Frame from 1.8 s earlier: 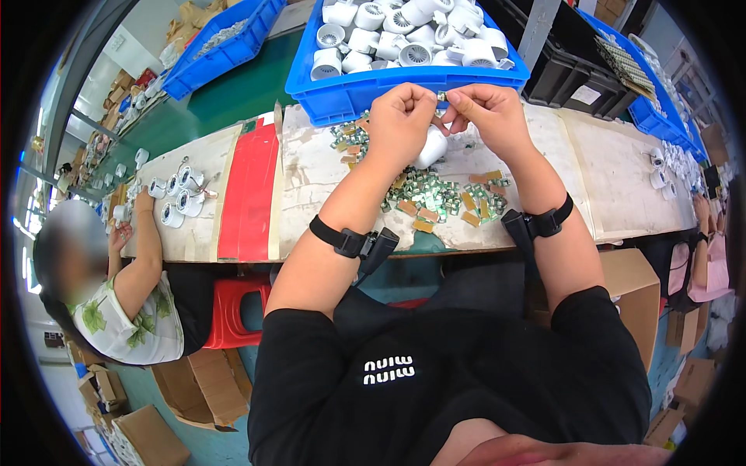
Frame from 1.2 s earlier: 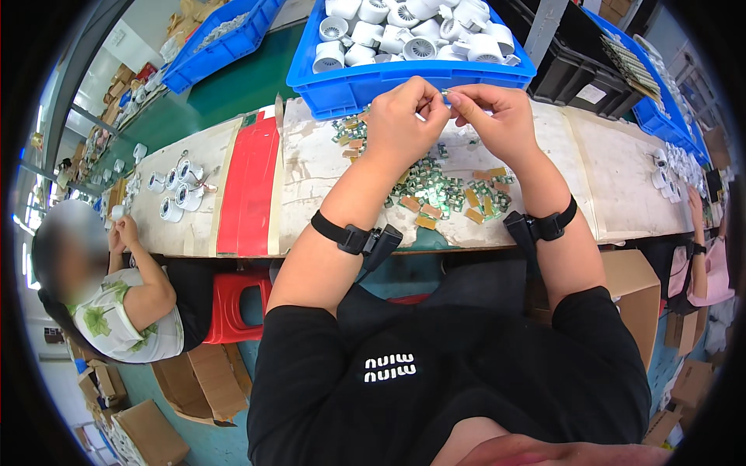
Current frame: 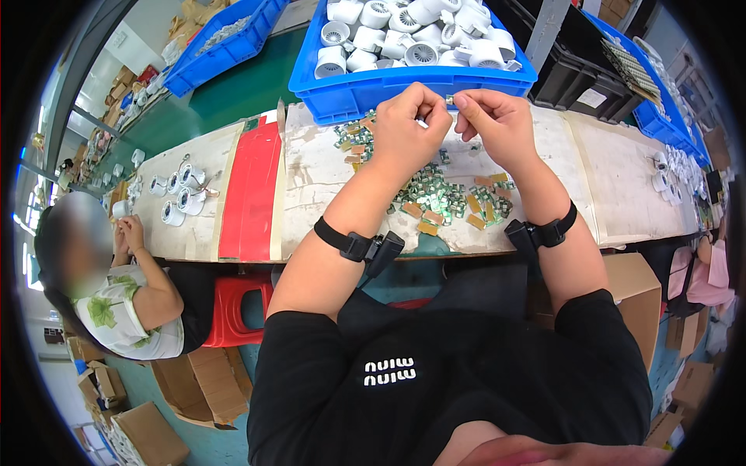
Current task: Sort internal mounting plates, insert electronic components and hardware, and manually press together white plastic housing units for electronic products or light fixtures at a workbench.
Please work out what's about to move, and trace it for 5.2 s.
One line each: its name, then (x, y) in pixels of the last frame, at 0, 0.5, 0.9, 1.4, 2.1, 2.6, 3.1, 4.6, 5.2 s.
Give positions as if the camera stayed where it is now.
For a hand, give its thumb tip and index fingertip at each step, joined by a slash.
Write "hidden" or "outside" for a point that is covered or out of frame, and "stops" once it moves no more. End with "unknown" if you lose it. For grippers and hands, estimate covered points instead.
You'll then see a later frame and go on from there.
white housing assembly: hidden hidden hidden (462, 123) (190, 195) (196, 187) (200, 205) stops
white wired inner cylinder: hidden hidden hidden hidden hidden hidden (564, 70) (461, 112) (453, 137)
white outer shell with stem: hidden hidden hidden hidden hidden hidden (346, 45) (448, 117) (444, 138)
left hand: (441, 104)/(437, 108) (440, 103)/(435, 107) (448, 104)/(445, 103) (447, 107)/(446, 109) (233, 189)/(215, 177) (235, 194)/(202, 177) (384, 48)/(370, 37) (458, 130)/(453, 76) (463, 142)/(459, 78)
right hand: (458, 98)/(449, 101) (459, 107)/(450, 103) (467, 98)/(457, 99) (462, 107)/(454, 103) (662, 170)/(683, 171) (641, 159)/(647, 143) (567, 91)/(581, 65) (469, 82)/(459, 123) (453, 99)/(448, 133)

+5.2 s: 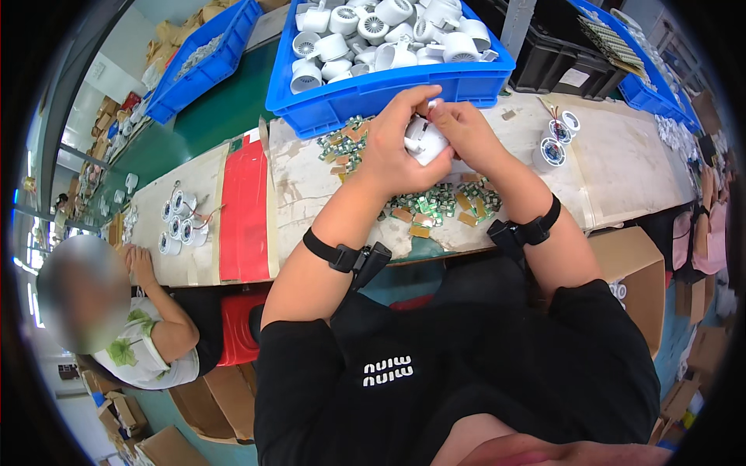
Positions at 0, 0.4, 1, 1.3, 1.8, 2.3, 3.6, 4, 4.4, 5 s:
white wired inner cylinder: (434, 140) (420, 140) (404, 134) (407, 143) hidden hidden (422, 134) (302, 172) (212, 213) (212, 213)
white outer shell with stem: (424, 142) (410, 138) (398, 133) (404, 143) hidden hidden (406, 129) (295, 171) (214, 214) (214, 214)
small green circuit board: hidden hidden (437, 95) (438, 87) (433, 110) (432, 110) hidden hidden hidden hidden
white wired inner cylinder: (549, 155) (549, 155) (549, 155) (549, 155) (549, 155) (549, 155) (549, 155) (552, 150) (534, 101) (432, 68)
left hand: (444, 143)/(432, 80) (407, 106)/(403, 81) (381, 81)/(398, 79) (404, 94)/(417, 96) (424, 117)/(426, 114) (426, 117)/(429, 123) (405, 130)/(394, 78) (266, 196)/(246, 171) (287, 124)/(273, 113) (428, 92)/(390, 43)
right hand: (428, 102)/(429, 135) (424, 111)/(425, 139) (434, 109)/(440, 104) (447, 88)/(444, 86) (438, 107)/(444, 110) (438, 107)/(446, 114) (413, 167)/(405, 116) (520, 145)/(551, 129) (522, 115)/(540, 83) (429, 92)/(442, 50)

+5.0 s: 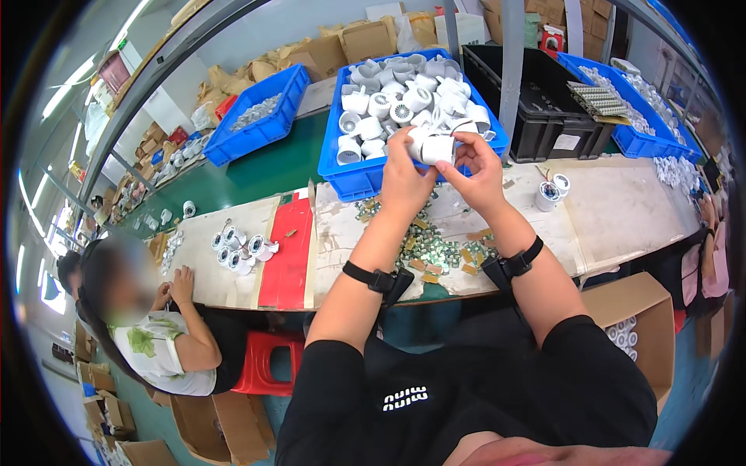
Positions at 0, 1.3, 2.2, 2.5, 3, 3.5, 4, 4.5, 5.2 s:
white wired inner cylinder: (439, 149) (429, 185) (419, 189) (421, 193) (424, 200) (428, 207) (341, 228) (281, 243) (259, 235)
white outer shell with stem: (416, 142) (424, 186) (417, 189) (414, 185) (420, 196) (426, 207) (424, 191) (281, 243) (260, 237)
small green circuit board: hidden hidden (445, 156) (440, 166) (441, 176) (441, 173) (442, 173) hidden hidden
white wired inner cylinder: (547, 196) (547, 196) (547, 196) (547, 196) (547, 196) (547, 196) (547, 196) (537, 188) (520, 176)
left hand: (440, 167)/(412, 129) (417, 164)/(422, 150) (419, 162)/(421, 162) (429, 173)/(429, 169) (432, 180)/(432, 178) (435, 177)/(437, 181) (434, 177)/(433, 179) (319, 239)/(307, 226) (397, 128)/(387, 123)
right hand: (439, 167)/(449, 134) (427, 192)/(426, 152) (442, 169)/(443, 158) (443, 172)/(443, 167) (448, 177)/(446, 175) (446, 172)/(449, 179) (445, 175)/(440, 173) (493, 164)/(502, 151) (521, 183)/(530, 164)

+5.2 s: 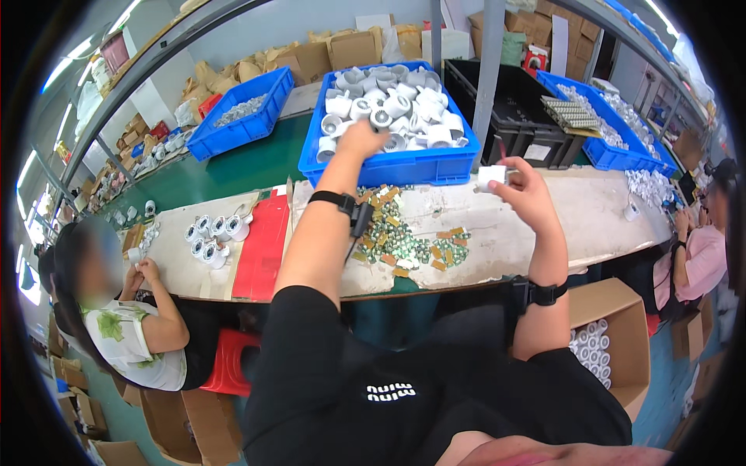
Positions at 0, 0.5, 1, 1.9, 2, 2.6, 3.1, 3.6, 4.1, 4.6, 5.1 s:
white wired inner cylinder: (492, 178) (407, 155) (408, 167) (381, 186) (388, 192) hidden hidden hidden hidden (232, 223) (238, 227)
white outer shell with stem: (379, 121) (384, 149) (399, 166) (378, 188) (385, 193) (385, 183) (386, 183) (384, 182) (293, 204) (231, 223) (239, 228)
white wired inner cylinder: (529, 191) (529, 191) (529, 191) (529, 191) (529, 191) (529, 191) (529, 191) (529, 191) (529, 191) (529, 191) (471, 172)
left hand: (380, 133)/(371, 128) (390, 148)/(384, 143) (401, 169)/(405, 150) (372, 150)/(376, 145) (388, 161)/(391, 160) (403, 173)/(404, 172) (403, 174)/(402, 175) (404, 174)/(403, 177) (386, 181)/(383, 181) (273, 220)/(260, 204) (338, 153)/(331, 141)
right hand: (493, 186)/(502, 170) (410, 173)/(414, 147) (413, 193)/(413, 157) (429, 199)/(425, 195) (421, 190)/(422, 186) (415, 165)/(416, 161) (417, 168)/(416, 170) (415, 170)/(411, 171) (408, 177)/(410, 169) (539, 196)/(552, 179) (471, 182)/(473, 159)

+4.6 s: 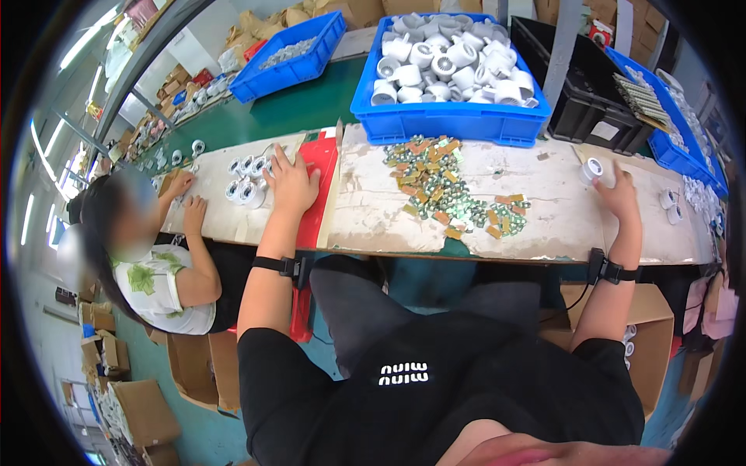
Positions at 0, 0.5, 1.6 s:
white wired inner cylinder: (592, 170) (540, 137) (468, 119)
left hand: (317, 164)/(303, 147) (391, 98)/(384, 85) (469, 142)/(452, 105)
right hand: (600, 178)/(615, 162) (538, 148)/(542, 123) (475, 135)/(479, 100)

